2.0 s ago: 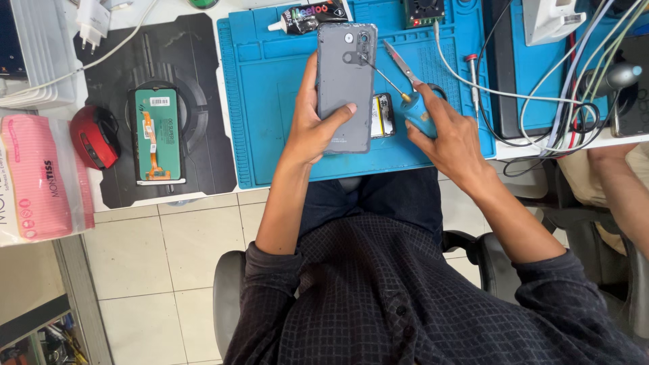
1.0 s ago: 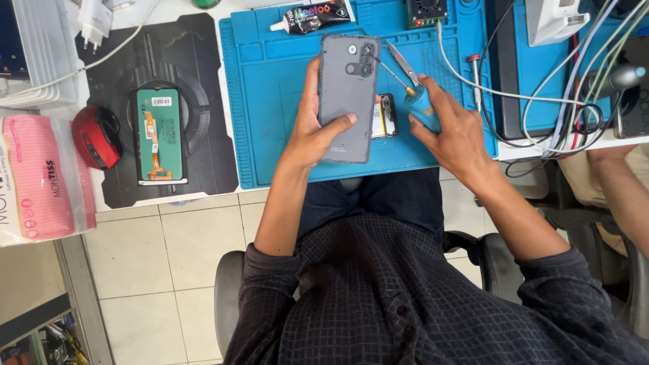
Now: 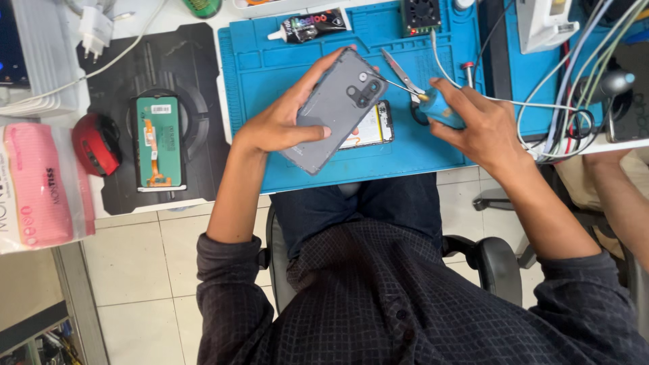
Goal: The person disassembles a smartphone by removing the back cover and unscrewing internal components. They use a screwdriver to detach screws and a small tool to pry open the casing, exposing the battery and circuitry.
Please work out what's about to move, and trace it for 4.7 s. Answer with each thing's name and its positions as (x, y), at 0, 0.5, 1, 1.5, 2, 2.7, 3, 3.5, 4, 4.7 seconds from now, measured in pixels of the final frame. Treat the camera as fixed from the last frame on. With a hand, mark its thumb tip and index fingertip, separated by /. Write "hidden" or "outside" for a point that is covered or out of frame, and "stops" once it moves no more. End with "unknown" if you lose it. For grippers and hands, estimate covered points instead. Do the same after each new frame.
gray phone back cover: (333, 109) (325, 109) (324, 122) (323, 115) (318, 122) (316, 131) (314, 133) stops
blue rotary tool with thin metal shaft: (438, 106) (434, 105) (437, 99) (438, 116) (436, 112) (436, 108) (434, 116) (434, 108) (432, 109) (432, 122)
left hand: (324, 138)/(341, 51) (313, 133)/(348, 57) (308, 143)/(360, 78) (307, 136)/(364, 65) (303, 142)/(365, 79) (301, 149)/(364, 96) (300, 150)/(366, 100) (301, 152)/(364, 104) stops
right hand: (432, 120)/(435, 80) (431, 123)/(431, 81) (434, 117)/(434, 74) (437, 135)/(436, 92) (438, 125)/(432, 86) (439, 122)/(433, 85) (439, 135)/(431, 95) (441, 128)/(430, 88) (440, 125)/(429, 88) (439, 139)/(428, 104)

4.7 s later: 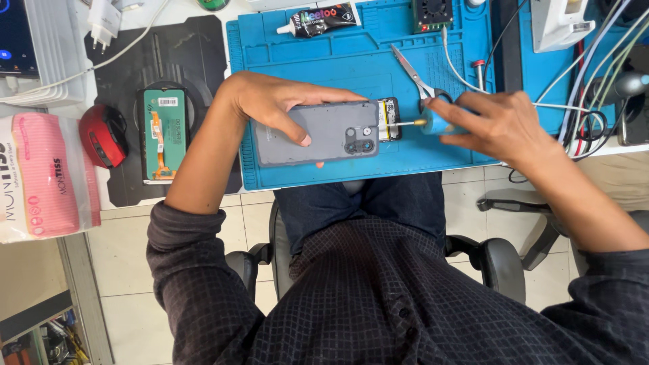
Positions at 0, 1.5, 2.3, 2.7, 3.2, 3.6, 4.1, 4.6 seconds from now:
gray phone back cover: (316, 133) (305, 20) (314, 32) (325, 37) (327, 40) (325, 41) (330, 56) (341, 66)
blue rotary tool with thin metal shaft: (436, 122) (380, 105) (397, 106) (406, 102) (409, 100) (410, 98) (417, 85) (419, 85)
left hand: (305, 148)/(365, 101) (315, 38)/(308, 8) (325, 41)/(319, 16) (336, 50)/(333, 20) (337, 57)/(332, 16) (335, 56)/(326, 8) (337, 80)/(323, 20) (341, 100)/(323, 19)
right hand: (443, 139)/(432, 103) (374, 120)/(384, 69) (393, 121)/(399, 73) (400, 118)/(405, 72) (406, 115)/(411, 70) (405, 111)/(410, 65) (414, 100)/(418, 53) (415, 98)/(419, 52)

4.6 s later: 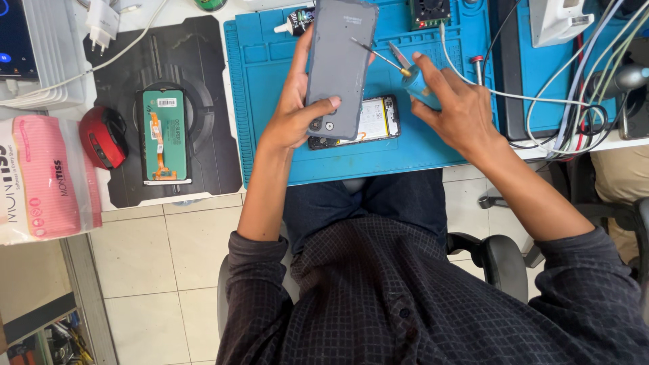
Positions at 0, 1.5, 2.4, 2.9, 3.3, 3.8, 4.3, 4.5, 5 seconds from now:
gray phone back cover: (340, 69) (351, 68) (347, 90) (349, 74) (356, 77) stops
blue rotary tool with thin metal shaft: (419, 86) (429, 72) (434, 82) (448, 82) (406, 121) (407, 131) (394, 150) (396, 171) (395, 169)
opened smartphone with exposed battery: (363, 122) (363, 122) (363, 122) (363, 122) (363, 122) (363, 125) (329, 105) (307, 88) (313, 90)
left hand: (341, 103)/(321, 21) (336, 118)/(327, 35) (307, 134)/(332, 58) (317, 83)/(328, 52) (339, 134)/(322, 85) (342, 153)/(313, 74) (303, 103)/(309, 64) (261, 90)/(295, 45) (265, 96)/(314, 57)
right hand: (414, 99)/(418, 54) (423, 89)/(432, 40) (433, 97)/(432, 56) (435, 91)/(431, 67) (389, 145)/(407, 107) (390, 153)/(402, 122) (381, 159)/(378, 142) (385, 181)/(395, 133) (386, 179)/(399, 133)

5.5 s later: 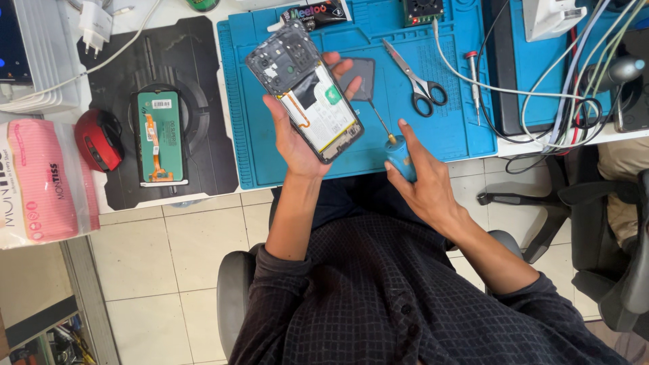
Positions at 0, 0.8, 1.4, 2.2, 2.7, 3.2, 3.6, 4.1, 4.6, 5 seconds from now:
blue rotary tool with thin metal shaft: (400, 157) (391, 160) (394, 153) (395, 151) (397, 145) (402, 166) (400, 157) (401, 142) stops
opened smartphone with exposed battery: (305, 92) (316, 96) (322, 98) (329, 106) (336, 110) (328, 105) (333, 110) (337, 115) (340, 110) (342, 108)
left hand: (261, 101)/(312, 58) (281, 97)/(327, 62) (352, 103)/(341, 73) (358, 110)/(349, 81) (365, 116)/(358, 86) (356, 107)/(341, 79) (361, 112)/(350, 85) (365, 122)/(359, 94) (363, 108)/(359, 88) (365, 105)/(361, 87)
right hand: (388, 165)/(404, 120) (380, 174)/(388, 129) (388, 167)/(398, 117) (388, 164)/(401, 115) (392, 160)/(403, 109) (393, 178)/(409, 129) (393, 170)/(405, 121) (396, 156)/(403, 105) (395, 162)/(406, 112) (395, 160)/(409, 108)

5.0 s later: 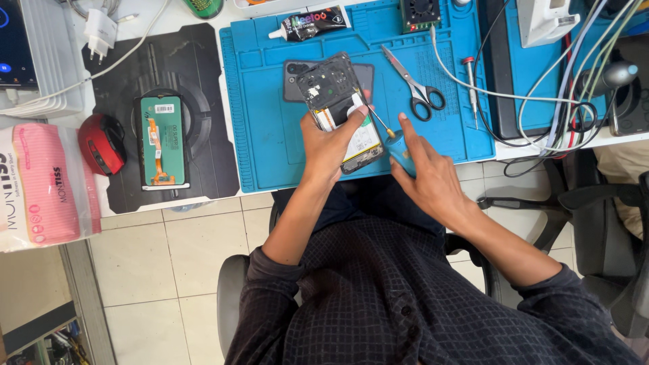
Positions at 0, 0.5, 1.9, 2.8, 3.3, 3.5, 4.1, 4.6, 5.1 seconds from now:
blue rotary tool with thin metal shaft: (400, 149) (395, 168) (401, 156) (401, 148) (403, 142) (405, 138) (410, 124) (416, 122) (421, 120)
opened smartphone with exposed battery: (340, 113) (330, 110) (333, 114) (334, 115) (345, 122) (347, 126) (347, 131) (341, 126) (334, 123)
left hand: (364, 110)/(359, 92) (353, 104)/(345, 87) (355, 105)/(352, 92) (344, 100)/(345, 85) (361, 102)/(363, 95) (366, 102)/(367, 101) (370, 105)/(370, 103) (366, 107)/(363, 108) (361, 106)/(354, 90)
right hand: (393, 164)/(406, 112) (386, 180)/(400, 131) (392, 170)/(402, 122) (394, 160)/(403, 113) (394, 156)/(405, 107) (398, 151)/(408, 102) (407, 138)/(411, 89) (414, 136)/(415, 88) (421, 135)/(415, 90)

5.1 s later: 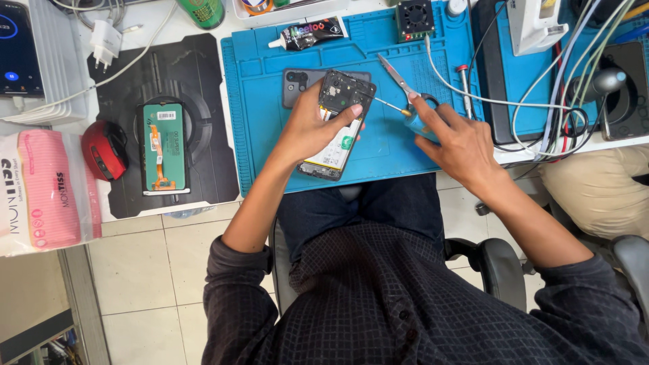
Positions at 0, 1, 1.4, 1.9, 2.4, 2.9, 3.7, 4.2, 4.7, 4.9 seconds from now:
blue rotary tool with thin metal shaft: (420, 124) (401, 150) (397, 146) (399, 147) (420, 130) (411, 120) (402, 119) (410, 133) (403, 129) (403, 124)
opened smartphone with exposed battery: (336, 126) (358, 114) (356, 115) (355, 122) (335, 123) (328, 121) (329, 124) (328, 119) (329, 131) (321, 135)
left hand: (362, 109)/(355, 94) (374, 87)/(375, 91) (368, 83)/(370, 83) (370, 91)/(369, 91) (362, 102)/(358, 106) (358, 105)/(351, 98) (364, 117)/(351, 90) (361, 110)/(353, 97) (361, 129)/(349, 116) (356, 136)/(347, 119)
right hand: (420, 139)/(414, 94) (390, 157)/(413, 111) (386, 153)/(407, 107) (390, 154)/(408, 109) (418, 144)/(414, 100) (407, 132)/(406, 87) (397, 132)/(397, 83) (405, 143)/(407, 98) (399, 141)/(398, 95) (403, 140)/(393, 94)

